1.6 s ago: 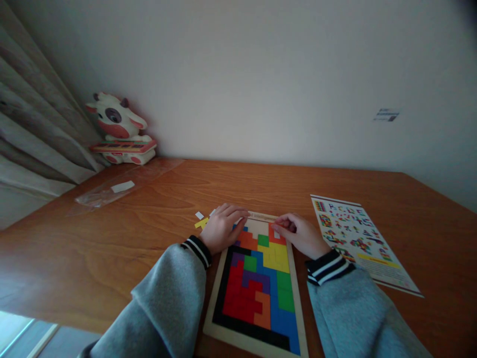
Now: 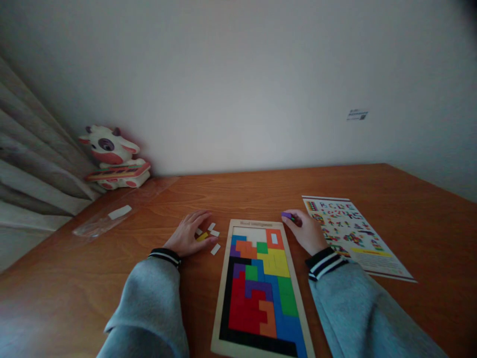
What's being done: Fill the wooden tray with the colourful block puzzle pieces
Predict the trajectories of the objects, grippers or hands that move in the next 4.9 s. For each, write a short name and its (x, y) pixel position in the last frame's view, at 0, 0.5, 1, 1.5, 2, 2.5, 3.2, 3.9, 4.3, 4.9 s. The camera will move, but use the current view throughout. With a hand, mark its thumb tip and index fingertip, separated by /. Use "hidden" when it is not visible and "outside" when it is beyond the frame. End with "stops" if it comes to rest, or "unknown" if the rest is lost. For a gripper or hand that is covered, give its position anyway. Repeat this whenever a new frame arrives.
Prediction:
green puzzle block: (294, 218) (275, 214) (261, 210) (235, 229) (231, 231) stops
purple puzzle block: (288, 215) (269, 213) (269, 206) (248, 220) (254, 218) (259, 214) (258, 213) (258, 213) (257, 213) (255, 229)
yellow T-shaped puzzle block: (202, 237) hidden hidden hidden hidden (205, 227) (204, 226) (239, 230) (251, 236) (248, 239)
small white puzzle block: (215, 233) (215, 233) (218, 223) stops
left hand: (215, 238)/(214, 215) (221, 227)/(223, 215) (217, 217)/(220, 214) (224, 230)/(236, 224) (221, 233)/(232, 227) (210, 231)/(212, 222) (211, 231)/(212, 220) (237, 236)/(237, 228) (247, 250)/(253, 242) (247, 249)/(252, 245)
right hand: (284, 217)/(284, 214) (268, 216)/(265, 214) (268, 210)/(266, 205) (246, 222)/(242, 223) (254, 219)/(251, 220) (259, 214)/(256, 214) (258, 214)/(257, 213) (258, 213)/(256, 213) (259, 213)/(255, 213) (254, 229)/(254, 227)

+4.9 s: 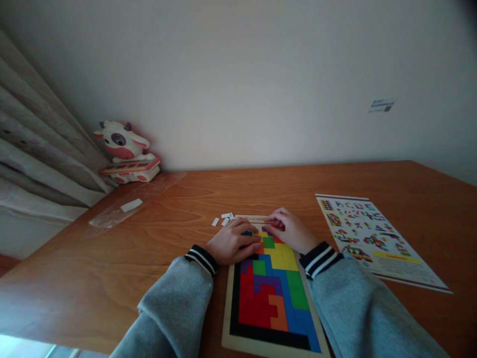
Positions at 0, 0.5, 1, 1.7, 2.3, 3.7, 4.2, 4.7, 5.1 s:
small white puzzle block: (225, 216) hidden hidden hidden hidden (218, 219) stops
left hand: (258, 246)/(263, 243) (246, 233)/(252, 225) (228, 225)/(232, 219) (227, 221)/(231, 218) (236, 217)/(240, 217) (216, 219)/(218, 219) stops

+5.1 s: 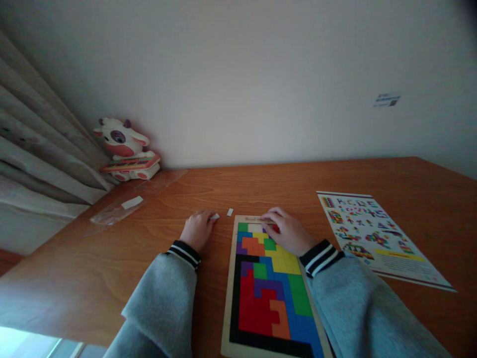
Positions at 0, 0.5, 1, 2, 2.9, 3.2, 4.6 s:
left hand: (214, 217)/(215, 217) (216, 214)/(219, 208) (229, 213)/(231, 210) (232, 212)/(229, 213) (233, 212)/(235, 211) (234, 214)/(237, 213) (230, 217)/(232, 214)

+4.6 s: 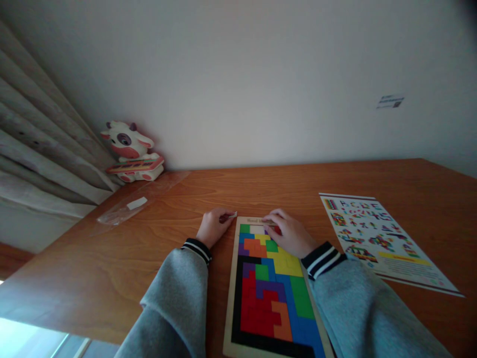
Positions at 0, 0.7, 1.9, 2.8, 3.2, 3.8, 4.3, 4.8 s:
small white puzzle block: (235, 214) (257, 226) (266, 219) (264, 228) (262, 233) (264, 228) (262, 236) (263, 235)
left hand: (232, 218)/(234, 215) (254, 230)/(257, 228) (239, 217)/(238, 216) (256, 242)/(259, 243) (251, 239)/(254, 238) (252, 234)/(258, 233) (248, 239)/(255, 237) (249, 242)/(252, 243)
right hand: (266, 226)/(263, 222) (260, 229)/(253, 227) (268, 220)/(268, 222) (267, 232)/(268, 235) (267, 236)/(265, 238) (269, 232)/(262, 227) (266, 236)/(264, 237) (269, 234)/(265, 236)

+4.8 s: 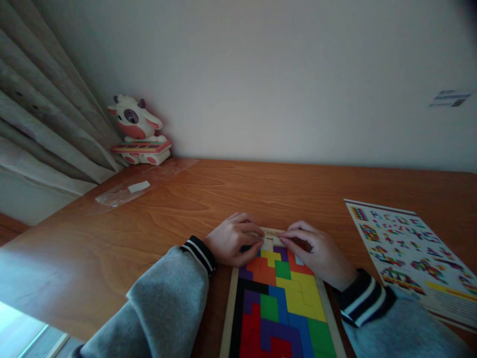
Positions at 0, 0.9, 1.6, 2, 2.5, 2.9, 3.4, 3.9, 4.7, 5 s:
small white puzzle block: (277, 240) (281, 237) (289, 229) (283, 232) (280, 232) (274, 239) (271, 246) (274, 247) (280, 243) (282, 242)
left hand: (261, 246)/(264, 248) (269, 249)/(282, 237) (268, 252)/(280, 243) (264, 256)/(278, 252) (258, 238)/(268, 235) (258, 238)/(268, 239) (258, 239)/(269, 239) (256, 251)/(279, 243) (256, 255)/(279, 248) (255, 245)/(275, 241)
right hand: (284, 239)/(279, 241) (288, 236)/(283, 236) (296, 231)/(283, 225) (288, 237)/(280, 229) (286, 241)/(281, 232) (280, 250)/(273, 245) (281, 245)/(274, 238) (285, 242)/(277, 236) stops

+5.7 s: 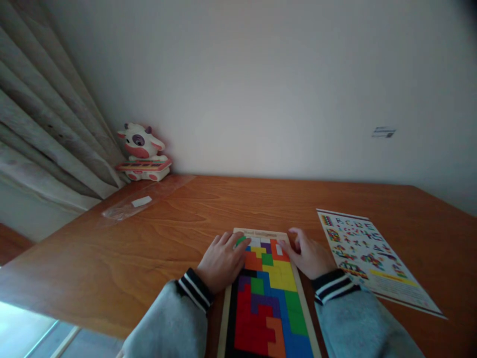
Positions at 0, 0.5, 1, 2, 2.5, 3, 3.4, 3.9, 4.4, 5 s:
wooden puzzle tray: (265, 292) (265, 292) (265, 292) (267, 263) (269, 264) (257, 246) (176, 234) (169, 229) (175, 228) (171, 224)
green puzzle block: (241, 241) (241, 241) (241, 241) (246, 224) (246, 223) (240, 215) hidden hidden hidden hidden
purple puzzle block: (266, 247) (266, 247) (266, 247) (268, 229) (270, 227) (262, 210) hidden hidden hidden hidden
yellow T-shaped puzzle block: (259, 252) (259, 252) (259, 252) (261, 232) (262, 231) (256, 216) hidden hidden hidden hidden
small white puzzle block: (253, 242) (253, 242) (253, 242) (253, 225) (254, 224) (252, 211) hidden hidden hidden hidden
small white puzzle block: (265, 240) (265, 240) (265, 240) (266, 224) (268, 222) (262, 206) hidden hidden hidden hidden
small white puzzle block: (258, 243) (258, 243) (258, 243) (259, 225) (260, 224) (254, 210) hidden hidden hidden hidden
left hand: (242, 256)/(251, 242) (250, 281)/(240, 241) (225, 262)/(233, 247) (233, 265)/(239, 256) (246, 331)/(241, 251) (244, 286)/(235, 245) (128, 237)/(150, 231) (170, 240)/(173, 236) (178, 246)/(177, 241) (172, 239)/(175, 236)
right hand: (283, 240)/(289, 234) (290, 273)/(294, 254) (304, 267)/(293, 255) (301, 278)/(293, 265) (314, 274)/(305, 259) (287, 284)/(291, 252) (169, 258)/(189, 233) (177, 260)/(187, 238) (201, 257)/(214, 229) (204, 255)/(222, 220)

